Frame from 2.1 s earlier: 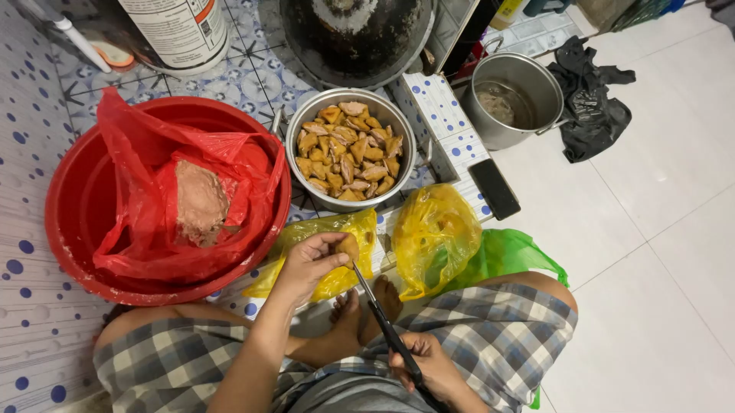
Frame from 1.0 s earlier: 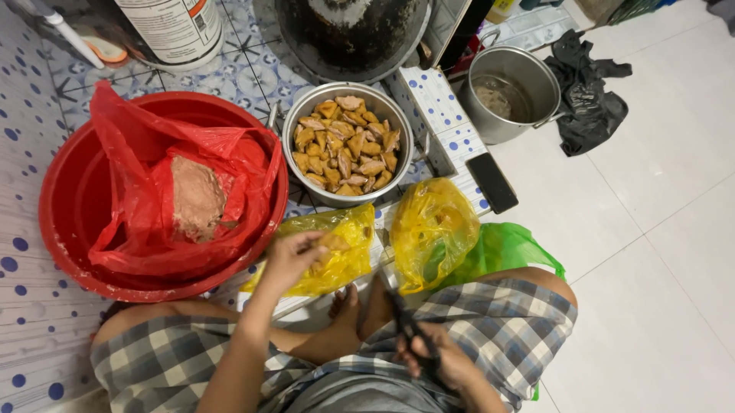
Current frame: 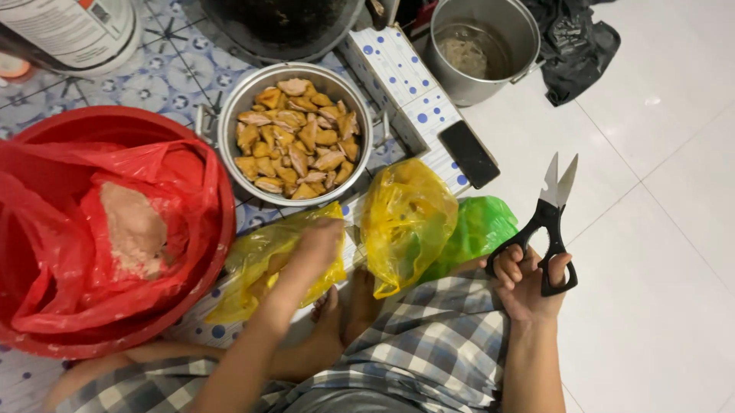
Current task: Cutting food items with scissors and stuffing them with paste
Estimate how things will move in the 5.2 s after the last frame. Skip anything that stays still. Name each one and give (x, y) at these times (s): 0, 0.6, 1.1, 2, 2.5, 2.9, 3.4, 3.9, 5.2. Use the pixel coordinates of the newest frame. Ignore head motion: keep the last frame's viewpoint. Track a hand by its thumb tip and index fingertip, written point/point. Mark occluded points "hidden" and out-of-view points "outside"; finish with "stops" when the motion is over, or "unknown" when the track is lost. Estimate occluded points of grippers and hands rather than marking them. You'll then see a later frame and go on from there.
black-handled kitchen scissors: (544, 221) (539, 212) (529, 215) (367, 346) (354, 360) (358, 357) (358, 350) (361, 340) (361, 345)
left hand: (329, 250)/(345, 232) (420, 214)/(422, 214) (411, 217)/(412, 215) (306, 270)/(312, 248) (299, 274)/(305, 245) (305, 275)/(306, 250) (309, 274)/(308, 247) (318, 272)/(313, 246) (312, 274)/(309, 247)
right hand: (576, 256)/(516, 255) (571, 246)/(513, 250) (558, 246)/(504, 251) (385, 390)/(376, 386) (370, 399)/(365, 402) (376, 392)/(371, 402) (377, 384)/(369, 394) (369, 365)/(368, 384) (377, 376)/(371, 391)

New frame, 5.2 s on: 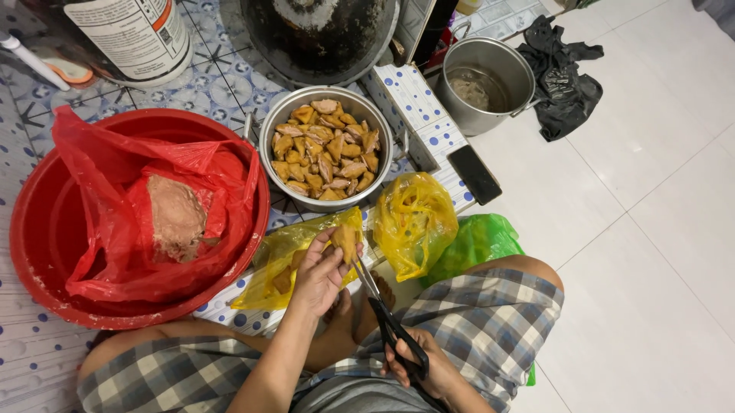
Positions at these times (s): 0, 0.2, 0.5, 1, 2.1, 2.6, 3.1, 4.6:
black-handled kitchen scissors: (384, 314) (387, 309) (388, 303) (388, 303) (547, 231) (524, 216) (518, 212) (370, 311)
fried tofu piece: (345, 241) (355, 247) (361, 248) (355, 254) hidden hidden hidden hidden
left hand: (341, 252)/(338, 231) (352, 259)/(348, 240) (362, 260)/(358, 238) (355, 265)/(351, 251) (332, 251)/(333, 240) (408, 214)/(420, 201) (420, 199)/(421, 196) (318, 247)/(314, 226)
right hand: (399, 339)/(391, 358) (400, 334)/(389, 352) (397, 332)/(387, 347) (397, 325)/(394, 345) (567, 269)/(522, 271) (539, 247)/(503, 255) (531, 241)/(499, 250) (393, 348)/(384, 355)

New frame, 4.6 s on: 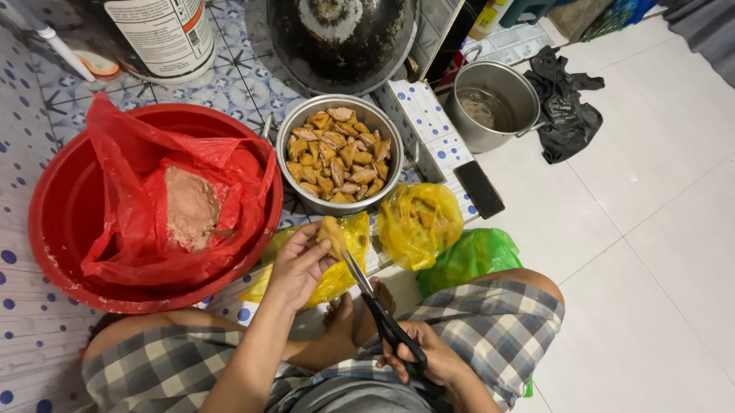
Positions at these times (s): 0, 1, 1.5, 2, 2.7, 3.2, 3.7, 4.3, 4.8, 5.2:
black-handled kitchen scissors: (378, 310) (383, 314) (384, 314) (463, 260) (525, 231) (525, 226) (500, 239) (393, 314) (390, 321) (389, 322)
fried tofu piece: (332, 236) (348, 252) (349, 266) hidden hidden hidden hidden hidden hidden hidden
fried tofu piece: hidden hidden hidden hidden hidden hidden (402, 226) (358, 241) (354, 245) (354, 248)
left hand: (329, 246)/(326, 226) (350, 265)/(347, 242) (347, 274)/(347, 255) (303, 262)/(305, 247) (379, 233)/(382, 228) (421, 232)/(424, 230) (401, 224)/(399, 217) (352, 247)/(353, 228) (347, 252)/(348, 230) (351, 256)/(353, 234)
right hand: (400, 346)/(388, 354) (395, 351)/(389, 356) (397, 339)/(391, 354) (482, 296)/(466, 297) (553, 258)/(504, 260) (545, 254)/(503, 260) (513, 272)/(492, 270) (416, 353)/(400, 359) (413, 358)/(398, 365) (410, 355)/(393, 363)

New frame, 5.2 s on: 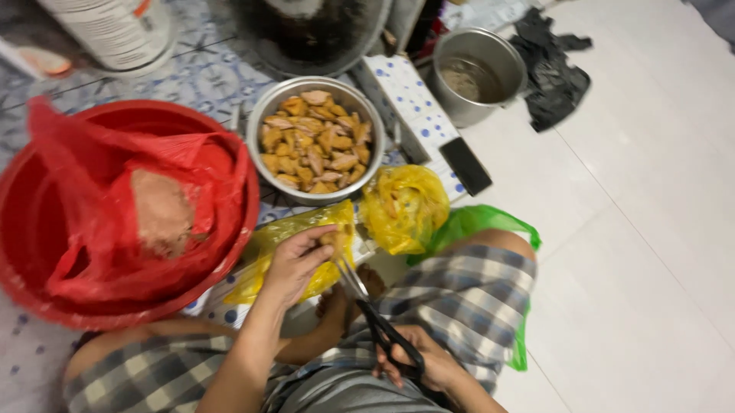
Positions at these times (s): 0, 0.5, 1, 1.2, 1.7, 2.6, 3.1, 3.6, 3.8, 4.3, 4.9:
black-handled kitchen scissors: (374, 318) (364, 318) (371, 329) (382, 328) (379, 319) (455, 229) (468, 226) (491, 234) (496, 239) (488, 228) (398, 307)
fried tofu piece: (335, 242) (323, 237) (322, 249) (339, 252) (347, 262) hidden hidden hidden hidden hidden hidden
fried tofu piece: hidden hidden hidden hidden hidden hidden hidden hidden hidden (394, 209) (347, 236)
left hand: (333, 251)/(334, 228) (321, 248)/(322, 241) (319, 258)/(321, 233) (335, 263)/(334, 238) (345, 272)/(342, 247) (319, 231)/(320, 218) (330, 227)/(338, 216) (407, 206)/(406, 202) (399, 199)/(396, 196) (397, 202)/(399, 200) (340, 241)/(347, 219)
right hand: (396, 352)/(382, 359) (370, 358)/(373, 362) (379, 369)/(380, 375) (400, 361)/(382, 368) (390, 354)/(383, 363) (483, 271)/(436, 279) (499, 266)/(467, 266) (524, 273)/(472, 282) (528, 277)/(480, 286) (512, 266)/(467, 264) (404, 356)/(404, 350)

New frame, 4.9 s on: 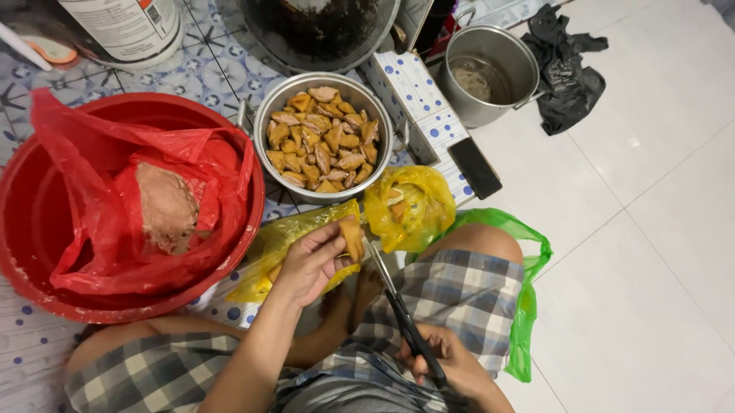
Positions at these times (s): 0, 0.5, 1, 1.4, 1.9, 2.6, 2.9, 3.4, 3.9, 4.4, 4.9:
black-handled kitchen scissors: (401, 313) (388, 339) (381, 347) (385, 337) (386, 331) (472, 287) (484, 274) (487, 264) (486, 264) (428, 308) (392, 340)
fried tofu piece: (351, 239) (341, 249) (342, 256) (351, 273) (322, 258) hidden hidden hidden hidden hidden hidden
fried tofu piece: hidden hidden hidden hidden hidden hidden hidden hidden (395, 208) (382, 221) (350, 240)
left hand: (343, 244)/(351, 221) (335, 257)/(338, 229) (343, 268)/(343, 239) (352, 280)/(354, 250) (322, 271)/(330, 251) (277, 275)/(277, 249) (283, 235)/(289, 235) (396, 203)/(402, 204) (394, 199)/(391, 206) (370, 219)/(376, 206) (340, 244)/(340, 222)
right hand: (406, 364)/(406, 357) (408, 394)/(397, 389) (404, 392)/(384, 392) (393, 382)/(393, 389) (399, 365)/(395, 384) (500, 334)/(454, 332) (515, 319)/(463, 320) (501, 297)/(456, 303) (495, 295)/(456, 303) (449, 357)/(420, 350) (414, 393)/(395, 387)

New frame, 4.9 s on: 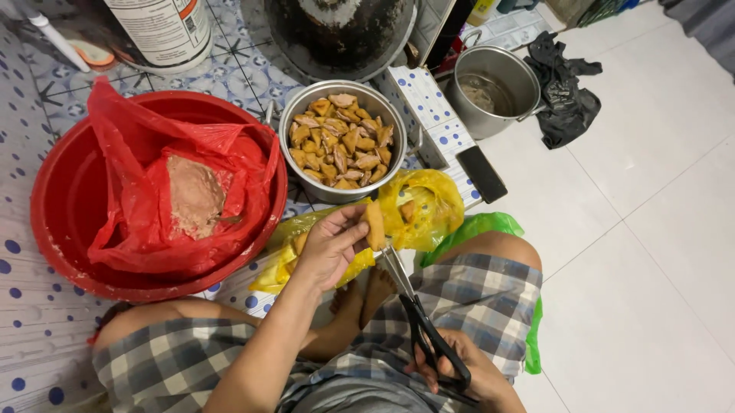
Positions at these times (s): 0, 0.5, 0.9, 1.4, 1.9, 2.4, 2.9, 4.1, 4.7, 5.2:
black-handled kitchen scissors: (416, 313) (413, 309) (409, 305) (409, 301) (500, 265) (498, 249) (509, 247) (443, 286) (425, 307) (418, 299)
fried tofu piece: (374, 225) (383, 239) (384, 239) (375, 246) hidden hidden hidden hidden hidden hidden
fried tofu piece: (408, 211) (408, 211) (408, 211) (408, 211) (408, 211) (408, 211) (408, 211) (388, 207) (381, 227) (389, 231)
left hand: (365, 228)/(366, 209) (382, 248)/(385, 224) (380, 243)/(381, 222) (373, 250)/(377, 228) (322, 234)/(325, 224) (334, 226)/(342, 222) (352, 212)/(352, 213) (381, 216)/(384, 198) (379, 241)/(378, 210) (390, 245)/(388, 215)
right hand: (440, 357)/(418, 359) (436, 350)/(412, 355) (414, 346)/(416, 354) (416, 329)/(413, 347) (530, 310)/(476, 312) (529, 287)/(480, 294) (531, 282)/(490, 283) (468, 324)/(440, 324) (450, 343)/(427, 352) (426, 337)/(420, 346)

